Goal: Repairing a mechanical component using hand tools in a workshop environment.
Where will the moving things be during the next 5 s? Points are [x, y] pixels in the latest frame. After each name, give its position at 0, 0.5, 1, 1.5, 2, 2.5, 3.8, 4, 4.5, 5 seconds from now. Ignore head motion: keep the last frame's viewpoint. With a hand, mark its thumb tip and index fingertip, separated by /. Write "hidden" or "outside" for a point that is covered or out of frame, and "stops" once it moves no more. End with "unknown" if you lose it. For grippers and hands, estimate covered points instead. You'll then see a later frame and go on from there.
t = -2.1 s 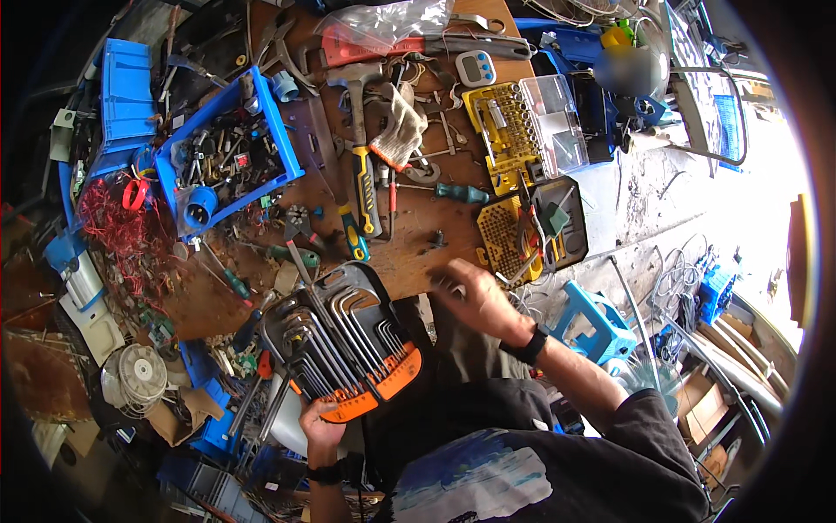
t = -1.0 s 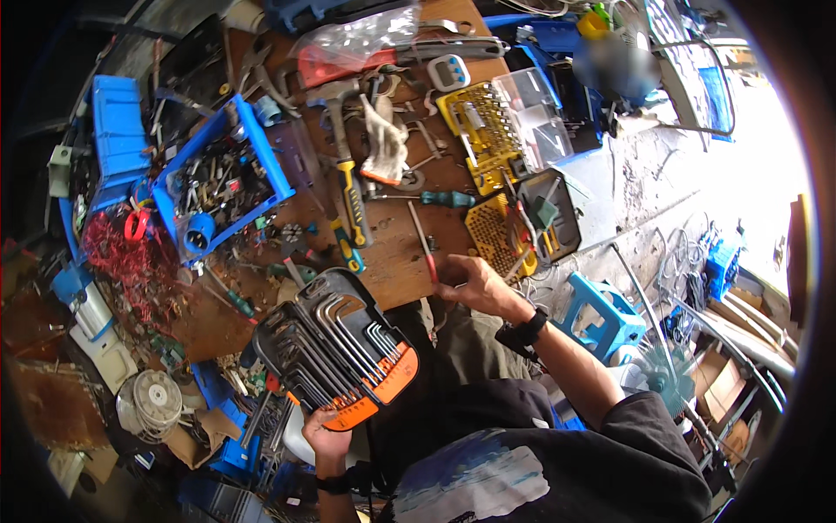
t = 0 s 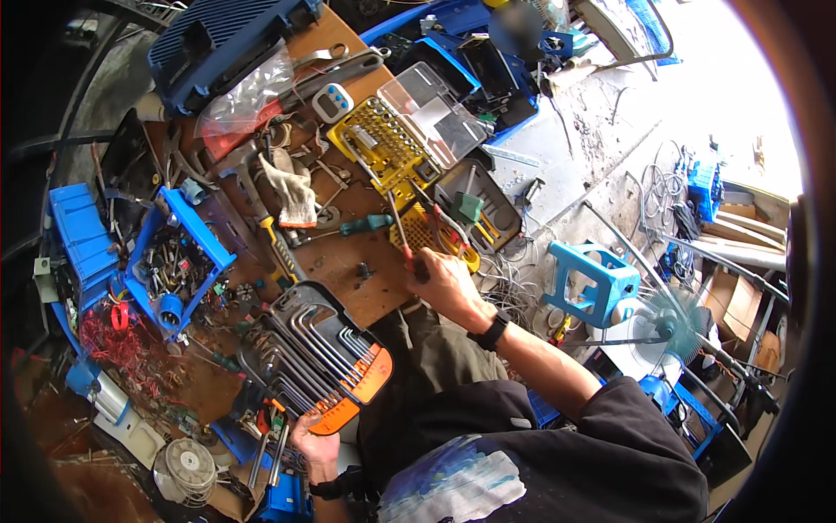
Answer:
black and orange hex key case: [316, 357] [323, 362] [313, 381] [312, 387] [326, 375] [350, 309] [349, 280] stops
red-handled metal file: [401, 233] [400, 226] [335, 174] [342, 110] [474, 125] [452, 162] [341, 136] [335, 146] [370, 167] [439, 217]
white work glove with orange cuff: [290, 191] [290, 191] [290, 191] [332, 171] [449, 179] [443, 210] [368, 177] [360, 185] [380, 207] [443, 257]
left hand: [304, 415]/[311, 399] [329, 421]/[317, 393] [348, 435]/[320, 405] [355, 436]/[325, 407] [358, 424]/[331, 394] [371, 361]/[342, 329] [356, 316]/[344, 316] [353, 319]/[343, 318] [346, 327]/[340, 324] [339, 342]/[335, 337]
right hand: [410, 278]/[420, 268] [423, 269]/[430, 259] [372, 197]/[374, 186] [356, 149]/[353, 135] [481, 172]/[477, 154] [469, 207]/[469, 199] [382, 160]/[382, 148] [372, 169]/[372, 156] [398, 202]/[399, 197] [470, 256]/[451, 236]

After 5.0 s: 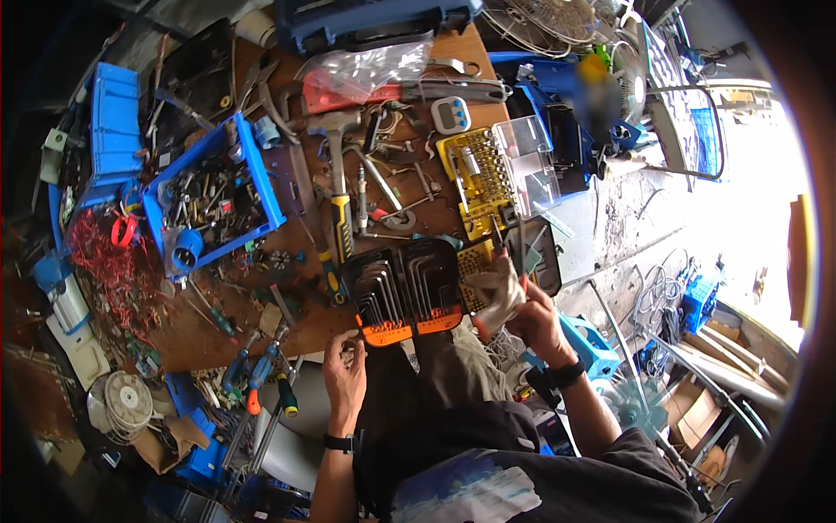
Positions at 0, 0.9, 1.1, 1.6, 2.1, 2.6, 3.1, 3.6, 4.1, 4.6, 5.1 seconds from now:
red-handled metal file: [511, 261] [380, 314] [357, 208] [364, 151] [364, 151] [364, 151] [364, 151] [364, 151] hidden hidden hidden
white work glove with orange cuff: [496, 297] [394, 339] [367, 238] [369, 191] stops
L-shaped metal hex key: hidden hidden hidden hidden hidden [483, 201] [389, 307] [394, 316] [477, 390] [509, 308] hidden
left hand: [360, 342]/[355, 335] [392, 359]/[380, 340] [383, 352]/[363, 328] [388, 361]/[382, 346] [387, 364]/[384, 351] [391, 376]/[389, 362] [370, 405]/[369, 393] [381, 415]/[381, 405] [459, 392]/[458, 385] [461, 320]/[462, 308] [459, 295]/[469, 274]
right hand: [520, 304]/[507, 280] [407, 343]/[407, 322] [381, 249]/[388, 244] [450, 190]/[460, 175] [450, 193]/[458, 180] [463, 191]/[466, 187] [391, 300]/[394, 293] [394, 309]/[396, 301] [489, 384]/[487, 384] [511, 308]/[504, 318] [482, 284]/[484, 284]

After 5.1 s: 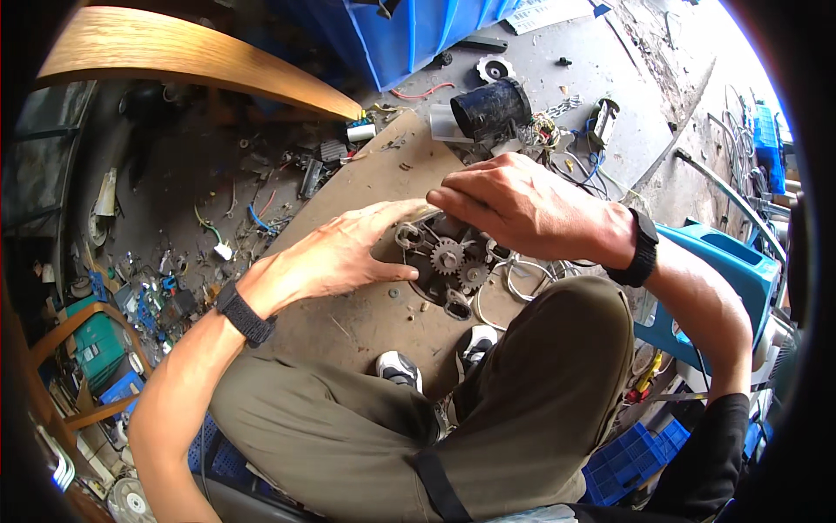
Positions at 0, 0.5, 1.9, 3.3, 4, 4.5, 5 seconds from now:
yellow and black motor with gears: [447, 261] [441, 262] [431, 256] [448, 262] [455, 237] [447, 238] [443, 250]
left hand: [411, 274]/[418, 204] [417, 255]/[421, 227] [445, 218]/[457, 203] [468, 253]/[463, 231] [475, 245]/[475, 236] [483, 248]/[476, 245] [474, 254]/[468, 246]
right hand: [441, 200]/[462, 206] [435, 224]/[455, 224] [455, 238]/[480, 223] [455, 263]/[461, 236] unknown

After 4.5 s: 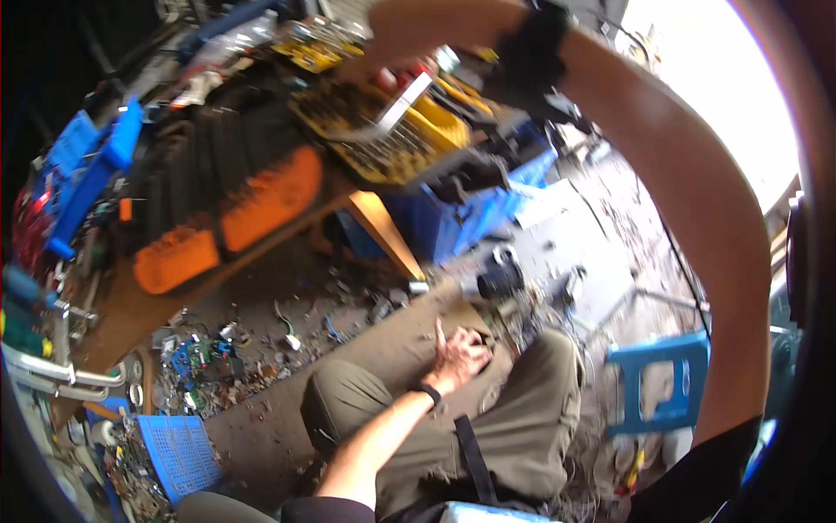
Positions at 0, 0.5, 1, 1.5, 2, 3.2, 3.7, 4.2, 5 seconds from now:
red and black needle-nose pliers: [450, 193] [494, 281] [518, 338] [512, 343] [513, 344] [522, 357] [521, 346] [518, 342] [524, 349]
left hand: [494, 357]/[490, 358] [489, 359]/[485, 357] [488, 359]/[485, 355] [487, 360]/[486, 357] [490, 361]/[485, 358] [478, 378]/[497, 340] [475, 377]/[499, 340] [476, 377]/[498, 338] [474, 378]/[497, 349]
right hand: [368, 78]/[382, 72] [682, 145]/[632, 128] [544, 330]/[534, 320] [535, 335]/[527, 324] [541, 335]/[529, 322] [543, 345]/[529, 335] [541, 334]/[523, 326] [536, 327]/[517, 320] [540, 343]/[533, 327]

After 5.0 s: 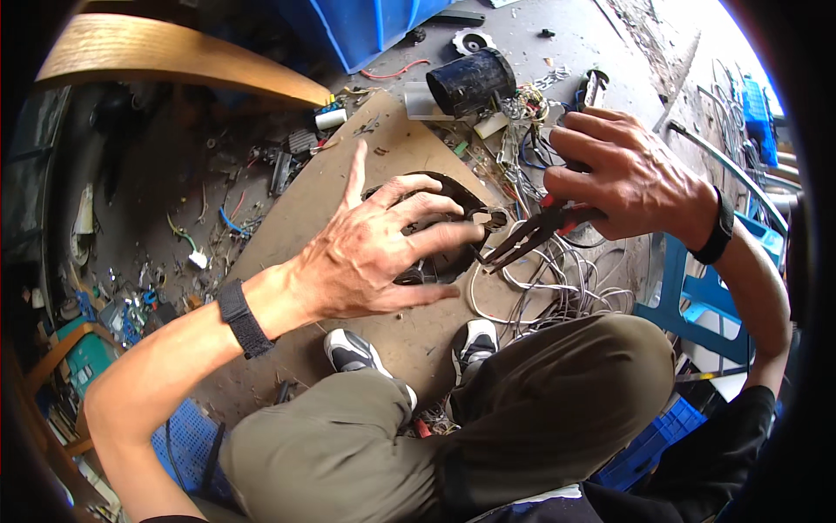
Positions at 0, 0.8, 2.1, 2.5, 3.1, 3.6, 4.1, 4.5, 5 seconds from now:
L-shaped metal hex key: hidden [478, 207] [524, 268] [510, 256] [502, 239] [491, 234] [549, 193] [505, 143] [497, 132]
red and black needle-nose pliers: [538, 228] [496, 269] stops
yellow and black motor with gears: [434, 228] [434, 233] [422, 240] [444, 241] [434, 229] [425, 235] [421, 246] [430, 229] [423, 226]
left hand: [436, 294]/[477, 232] [467, 241]/[475, 227] [407, 312]/[398, 180] [437, 302]/[420, 184] [437, 291]/[404, 172] [427, 293]/[388, 182] [414, 331]/[384, 194] [391, 277]/[404, 212] [395, 277]/[409, 238]
right hand: [571, 212]/[560, 181] [499, 283]/[500, 259] [539, 287]/[537, 270] [530, 279]/[526, 261] [527, 264]/[524, 254] [530, 235]/[528, 227] [504, 234]/[512, 201] [467, 197]/[472, 154] [460, 189]/[458, 147]

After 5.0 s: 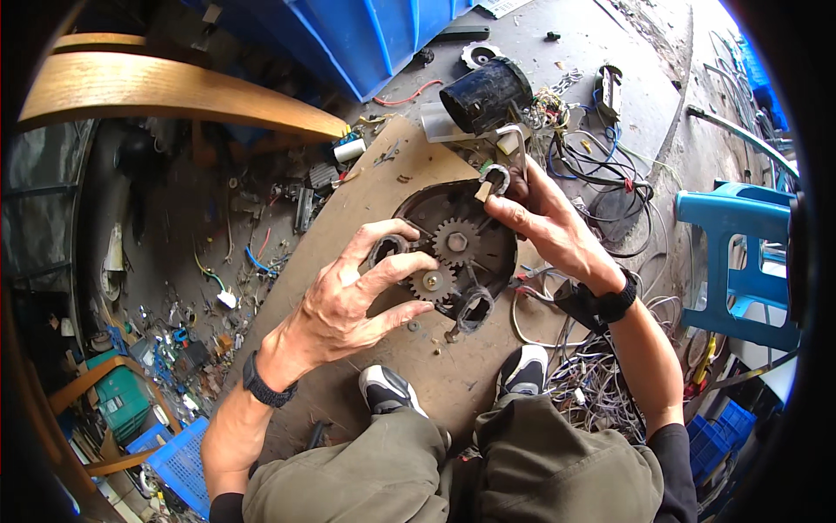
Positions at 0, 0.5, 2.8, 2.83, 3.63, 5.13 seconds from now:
L-shaped metal hex key: [517, 139] [520, 141] [479, 223] [478, 224] [475, 252] [515, 225]
yellow and black motor with gears: [451, 251] [451, 247] [403, 272] [401, 273] [400, 299] [419, 239]
left hand: [423, 309]/[434, 264] [426, 314]/[420, 260] [355, 292]/[343, 241] [354, 299]/[343, 245] [359, 347]/[388, 362] [405, 159]/[383, 161]
right hand: [486, 205]/[480, 162] [488, 201]/[514, 198] [456, 281]/[459, 236] [456, 283]/[459, 236] [462, 313]/[468, 267] [527, 243]/[522, 260]

